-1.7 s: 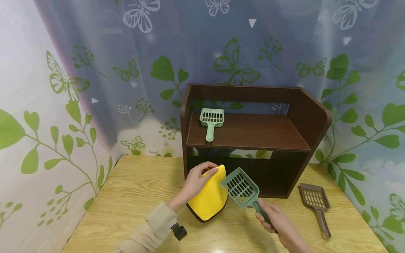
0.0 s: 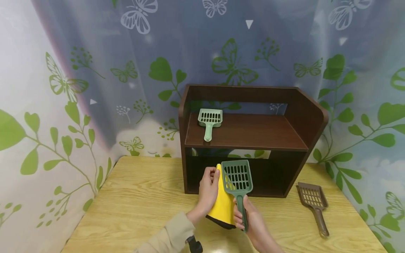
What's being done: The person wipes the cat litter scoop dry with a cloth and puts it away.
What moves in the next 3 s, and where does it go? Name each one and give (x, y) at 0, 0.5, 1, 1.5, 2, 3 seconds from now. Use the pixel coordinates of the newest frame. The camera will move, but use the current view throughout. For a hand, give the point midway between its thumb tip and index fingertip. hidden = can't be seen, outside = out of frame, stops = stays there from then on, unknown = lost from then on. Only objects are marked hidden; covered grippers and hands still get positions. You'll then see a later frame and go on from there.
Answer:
yellow cloth with black trim: (222, 200) (211, 198) (211, 196) (210, 200) stops
dark green litter scoop: (239, 186) (239, 196) (253, 179) (259, 136) (246, 123) (246, 123)
right hand: (237, 194) (243, 206) (262, 188) (258, 143) (245, 130) (264, 132)

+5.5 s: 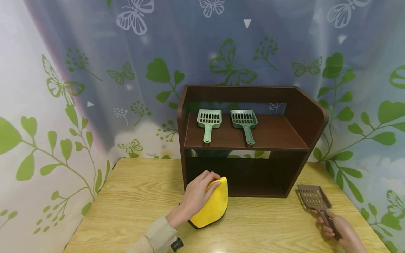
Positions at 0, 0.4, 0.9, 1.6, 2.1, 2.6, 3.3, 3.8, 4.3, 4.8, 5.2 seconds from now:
yellow cloth with black trim: (211, 204) (213, 203) (216, 202) (221, 191) (219, 180) (212, 181) (210, 193) (203, 206) (209, 202) (214, 178) (223, 176)
brown litter scoop: hidden (317, 208) (292, 213) (247, 205) (242, 202) (239, 202) (240, 200) (244, 195) (238, 197) (240, 199) (247, 191)
left hand: (220, 179) (221, 178) (225, 177) (231, 173) (242, 192) (236, 189) (226, 181) (219, 180) (226, 174) (239, 187) (238, 195)

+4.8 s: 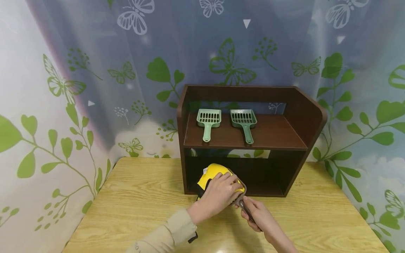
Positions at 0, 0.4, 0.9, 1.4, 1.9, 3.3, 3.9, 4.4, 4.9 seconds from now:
yellow cloth with black trim: (213, 177) (222, 176) (217, 175) (203, 205) (212, 204) (207, 199) (221, 199) (220, 196) (204, 199)
brown litter scoop: (239, 197) (246, 190) (246, 193) (248, 190) (239, 189) (231, 203) (224, 211) (227, 209) (238, 207)
left hand: (239, 186) (237, 194) (222, 184) (216, 178) (216, 169) (223, 169) (240, 191) (233, 186) (220, 178)
right hand: (237, 198) (246, 196) (251, 199) (254, 197) (245, 196) (241, 207) (237, 208) (243, 209) (254, 208)

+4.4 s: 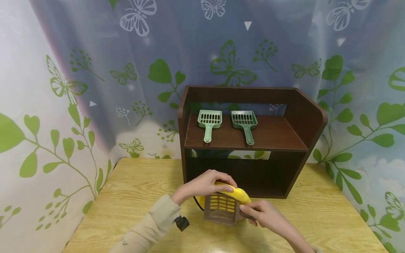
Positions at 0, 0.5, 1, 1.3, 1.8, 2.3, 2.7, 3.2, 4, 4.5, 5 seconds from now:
yellow cloth with black trim: (220, 197) (205, 200) (206, 197) (215, 198) (225, 199) (233, 214) (227, 205) (217, 200) (209, 197) (206, 199) (205, 205)
brown litter scoop: (228, 209) (239, 208) (246, 196) (249, 188) (245, 188) (248, 182) (245, 184) (241, 191) (231, 202) (233, 201) (238, 198)
left hand: (233, 187) (220, 179) (216, 172) (219, 169) (223, 170) (229, 180) (224, 172) (215, 168) (219, 170) (217, 172) (215, 176)
right hand: (243, 210) (254, 209) (254, 202) (252, 198) (245, 195) (247, 188) (245, 192) (245, 201) (241, 209) (244, 206) (248, 203)

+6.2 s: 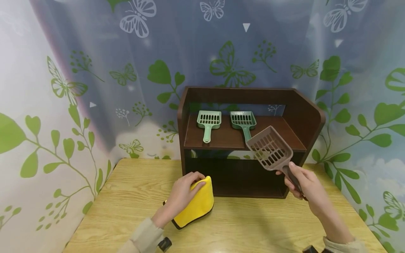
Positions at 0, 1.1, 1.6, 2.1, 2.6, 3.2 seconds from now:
yellow cloth with black trim: (196, 204) (192, 210) (192, 211) (192, 209) (187, 207) (169, 211)
brown litter scoop: (275, 155) (278, 125) stops
left hand: (205, 179) (200, 183) (200, 183) (199, 182) (187, 177) (162, 180)
right hand: (279, 167) (277, 128) (276, 129) (276, 130) (285, 134) (276, 158)

